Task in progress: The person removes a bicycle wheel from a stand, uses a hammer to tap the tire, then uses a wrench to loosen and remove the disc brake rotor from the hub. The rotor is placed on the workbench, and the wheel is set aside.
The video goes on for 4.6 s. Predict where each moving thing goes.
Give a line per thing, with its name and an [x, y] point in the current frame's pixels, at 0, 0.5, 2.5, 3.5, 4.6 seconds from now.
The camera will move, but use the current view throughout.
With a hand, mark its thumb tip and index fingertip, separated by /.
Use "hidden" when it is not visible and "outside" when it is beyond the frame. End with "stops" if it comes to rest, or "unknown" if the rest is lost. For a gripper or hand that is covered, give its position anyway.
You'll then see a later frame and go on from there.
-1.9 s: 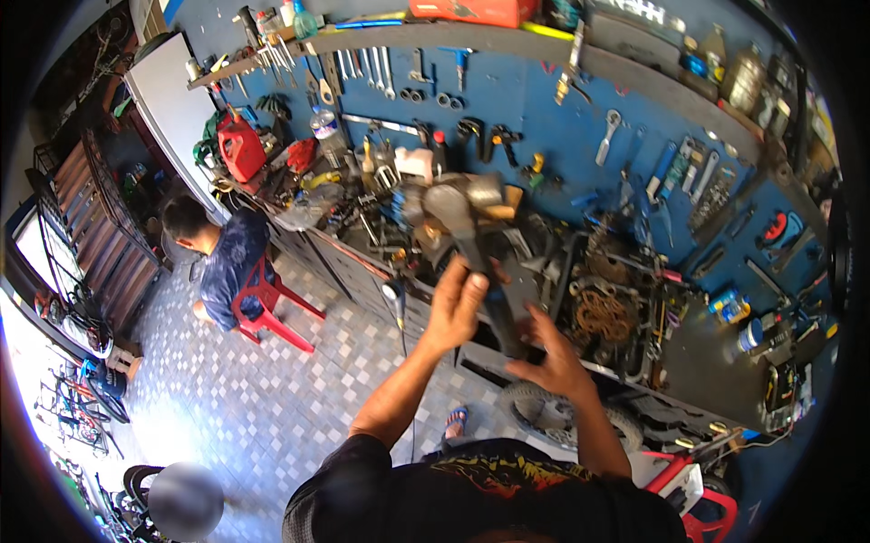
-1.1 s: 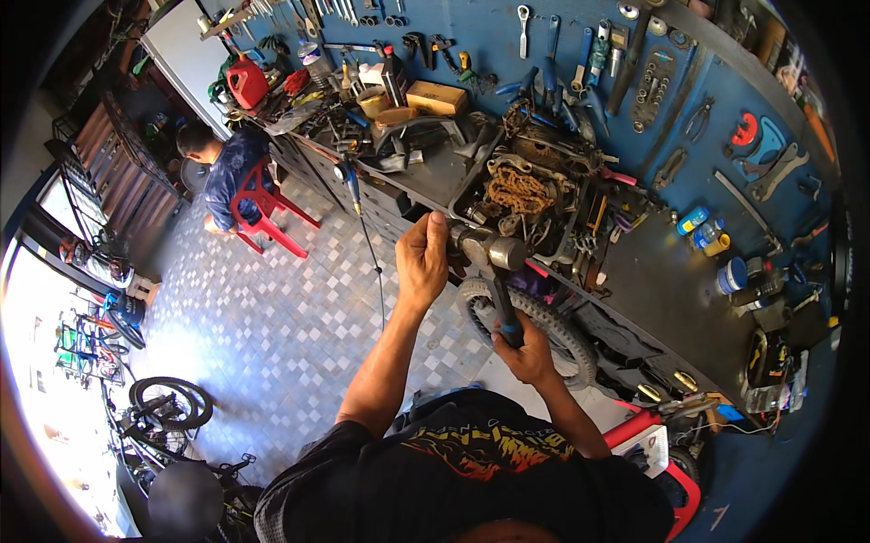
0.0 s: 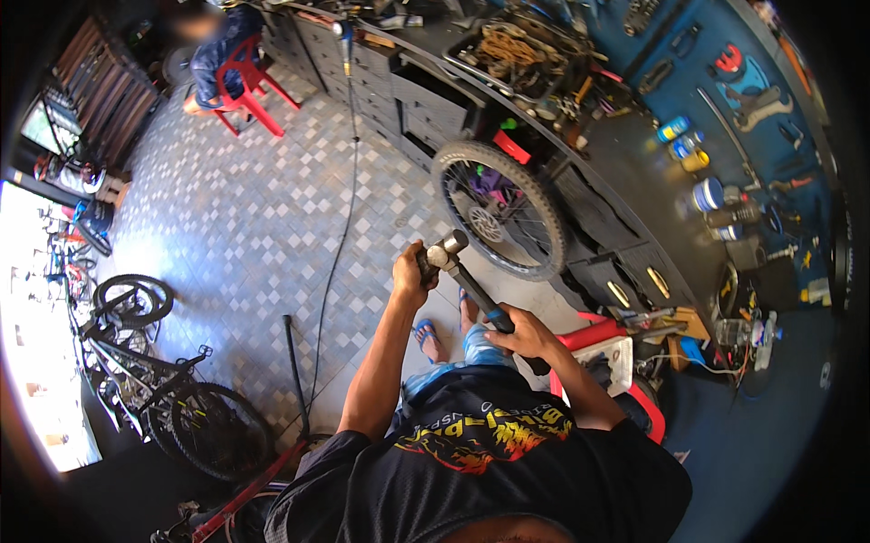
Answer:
ball-peen hammer with black handle: [474, 291] [572, 332] [474, 328] [566, 333] [460, 300]
bicycle wheel with knobby tire and disc rotor: [495, 214] [495, 214] [419, 304] [424, 295] [438, 265]
left hand: [417, 239]/[428, 252] [528, 231]/[513, 248] [371, 288]/[384, 295] [398, 306]/[404, 314] [407, 303]/[410, 310]
right hand: [487, 334]/[490, 320] [565, 344]/[569, 344] [471, 322]/[468, 328] [569, 324]/[561, 327] [448, 297]/[454, 296]

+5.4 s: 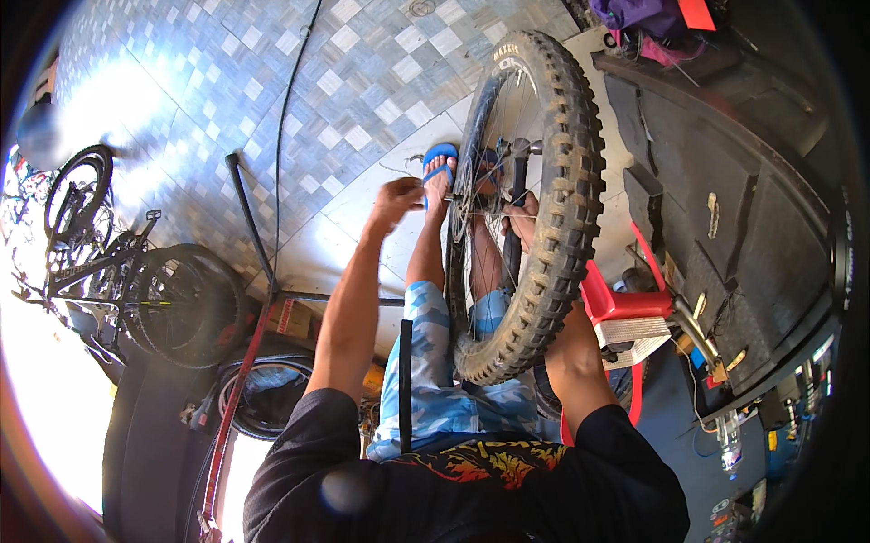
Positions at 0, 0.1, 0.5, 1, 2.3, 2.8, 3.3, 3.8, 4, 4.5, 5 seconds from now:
ball-peen hammer with black handle: [517, 201] [520, 203] [550, 236] [555, 324] [560, 324] [566, 314] [567, 273] [542, 240] [526, 238] [532, 256] [535, 253]
bicycle wheel with knobby tire and disc rotor: [510, 206] [498, 211] [617, 439] outside [416, 185] [412, 184] [511, 185] [519, 182] [518, 182] [524, 180] [454, 139]
left hand: [423, 189]/[421, 182] [392, 186]/[389, 179] [429, 215]/[422, 170] unknown
right hand: [510, 204]/[517, 200] [512, 204]/[517, 201] [529, 222]/[536, 220] [545, 323]/[553, 320] [549, 328]/[552, 326] [564, 305]/[557, 310] [570, 265]/[559, 267] [545, 228]/[534, 233] [532, 228]/[522, 226] [537, 245]/[524, 244] [539, 247]/[528, 244]

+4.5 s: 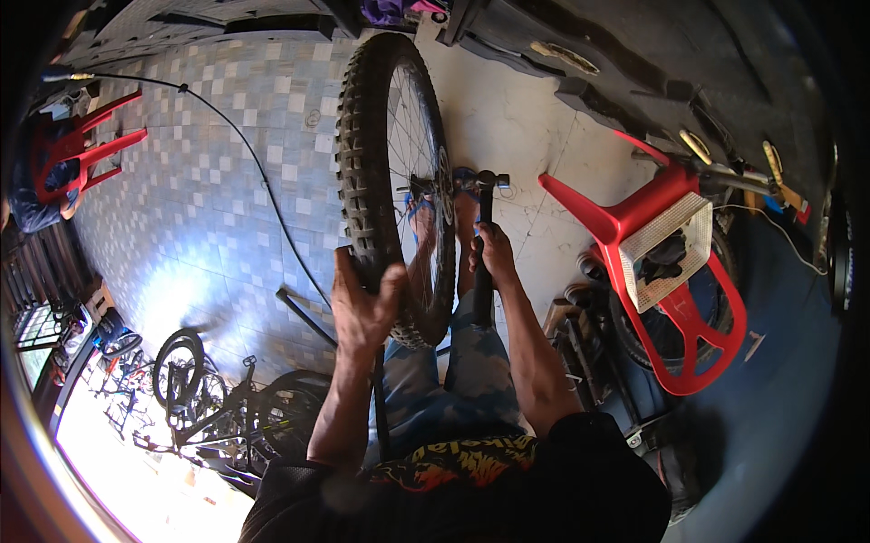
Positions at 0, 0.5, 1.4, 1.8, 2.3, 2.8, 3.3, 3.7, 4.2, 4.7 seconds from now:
ball-peen hammer with black handle: [485, 233] [484, 229] [480, 220] [571, 234] [628, 230] [517, 224] [446, 227] [512, 226] [507, 226] [468, 235]
bicycle wheel with knobby tire and disc rotor: [405, 187] [398, 188] [375, 196] [373, 196] [365, 198] [347, 210] [333, 225] [347, 211] [402, 193] [416, 189]
left hand: [402, 265]/[351, 242] [386, 180]/[398, 197] [379, 177]/[394, 183] [379, 179]/[394, 186] [367, 182]/[384, 188] [351, 195]/[364, 197] [340, 204]/[353, 208] [355, 195]/[367, 198] [406, 183]/[417, 192] [347, 170]/[323, 163]
right hand: [478, 222]/[475, 228] [480, 223]/[476, 226] [476, 219]/[468, 219] [583, 216]/[573, 213] [633, 219]/[620, 216] [516, 215]/[506, 224] [437, 221]/[433, 229] [505, 216]/[505, 227] [499, 219]/[497, 227] [460, 229]/[465, 231]

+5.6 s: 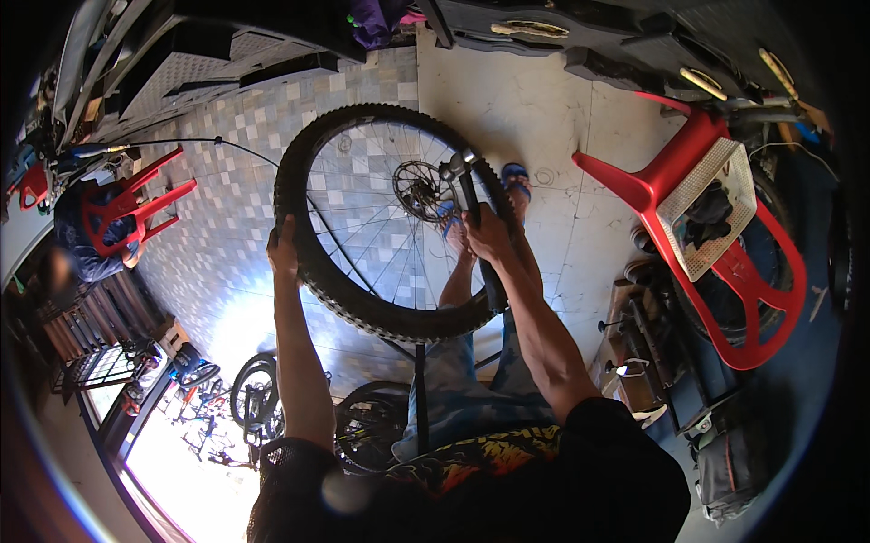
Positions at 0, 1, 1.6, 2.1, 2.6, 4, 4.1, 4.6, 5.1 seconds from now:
ball-peen hammer with black handle: [476, 220] [447, 147] [477, 223] [475, 204] [479, 204] [463, 270] [438, 279] [572, 274] [707, 266]
bicycle wheel with knobby tire and disc rotor: [404, 214] [465, 222] [467, 222] [471, 224] [464, 225] [426, 239] [419, 241] [436, 191] [432, 93]
left hand: [289, 218]/[293, 221] [380, 297]/[387, 310] [384, 297]/[391, 309] [385, 298]/[391, 313] [376, 296]/[382, 310] [403, 262]/[386, 259] [407, 268]/[392, 264] [382, 196]/[382, 205] [383, 40]/[364, 89]
right hand: [465, 210]/[475, 213] [435, 158]/[458, 151] [470, 222]/[477, 195] [465, 208]/[478, 197] [477, 213]/[489, 201] [448, 296]/[471, 259] [426, 297]/[436, 263] [554, 288]/[565, 272] [693, 285]/[698, 282]

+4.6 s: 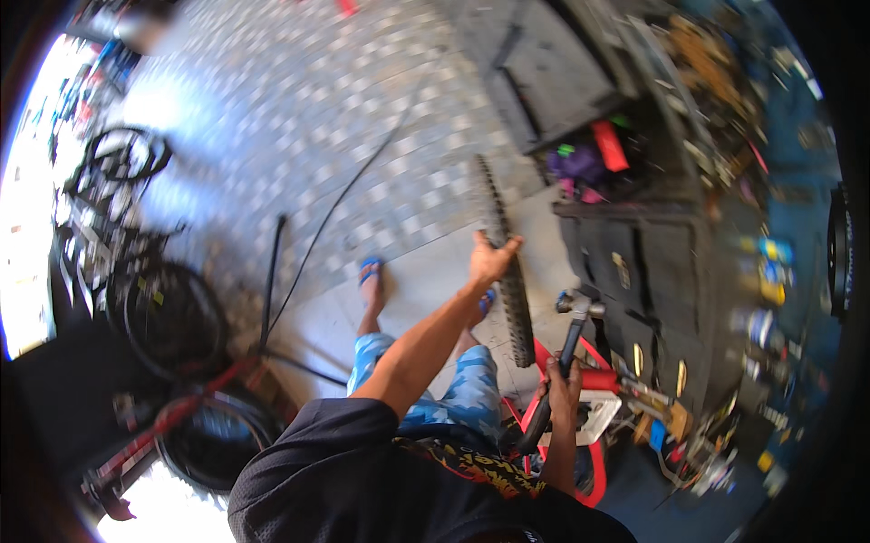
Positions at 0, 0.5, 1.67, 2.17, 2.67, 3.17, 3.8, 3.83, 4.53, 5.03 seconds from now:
ball-peen hammer with black handle: [563, 361] [574, 428] [569, 425] [581, 389] [564, 329] [495, 327] [381, 304] [373, 306] [346, 324] [318, 323]
bicycle wheel with knobby tire and disc rotor: [503, 261] [556, 229] [526, 147] stops
metal hub axle: [250, 258] [250, 258] [250, 258] [250, 258] [250, 258] [250, 258] [250, 258] [250, 258] [255, 256] [217, 227]
left hand: [520, 238]/[487, 232] [601, 206]/[561, 195] [576, 147]/[547, 128] [483, 298]/[470, 285] [349, 373]/[341, 370] [326, 364]/[323, 362] [279, 286]/[275, 282] [276, 282]/[272, 278] [269, 256]/[267, 255] [229, 244]/[228, 235]
right hand: [552, 360]/[555, 359] [562, 431]/[563, 433] [562, 424]/[562, 429] [572, 394]/[578, 395] [556, 336]/[564, 333] [491, 335]/[498, 327] [375, 309]/[385, 305] [367, 312]/[377, 308] [339, 330]/[349, 329] [305, 330]/[320, 328]

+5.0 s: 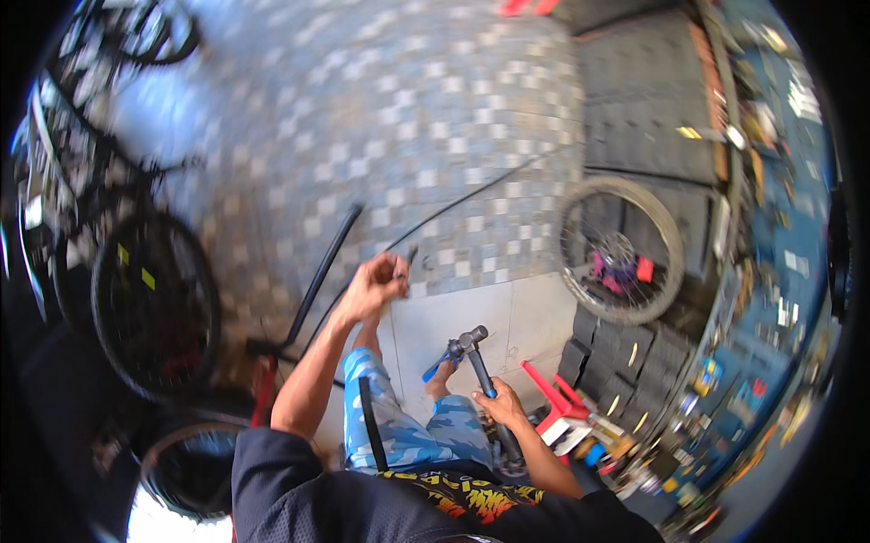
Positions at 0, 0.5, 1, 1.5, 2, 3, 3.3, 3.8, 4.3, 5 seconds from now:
ball-peen hammer with black handle: [488, 387] [600, 422] [646, 441] [684, 403] [687, 396] [642, 439] [643, 436] [605, 446] [430, 431] [417, 407]
metal hub axle: [408, 269] [625, 385] [660, 442] [703, 392] [702, 383] hidden hidden hidden hidden hidden
left hand: [402, 287]/[401, 274] [598, 399]/[600, 385] [665, 432]/[657, 426] [705, 379]/[701, 375] [700, 370]/[693, 370] [744, 285]/[743, 275] [740, 279]/[738, 275] [748, 324]/[748, 320] [625, 440]/[623, 438] [549, 520]/[548, 518]
right hand: [476, 394]/[484, 389] [588, 435]/[594, 423] [640, 445]/[639, 443] [685, 401]/[681, 397] [689, 391]/[685, 391] [648, 431]/[642, 431] [650, 429]/[643, 429] [612, 439]/[602, 442] [436, 426]/[431, 424] [425, 407]/[414, 400]

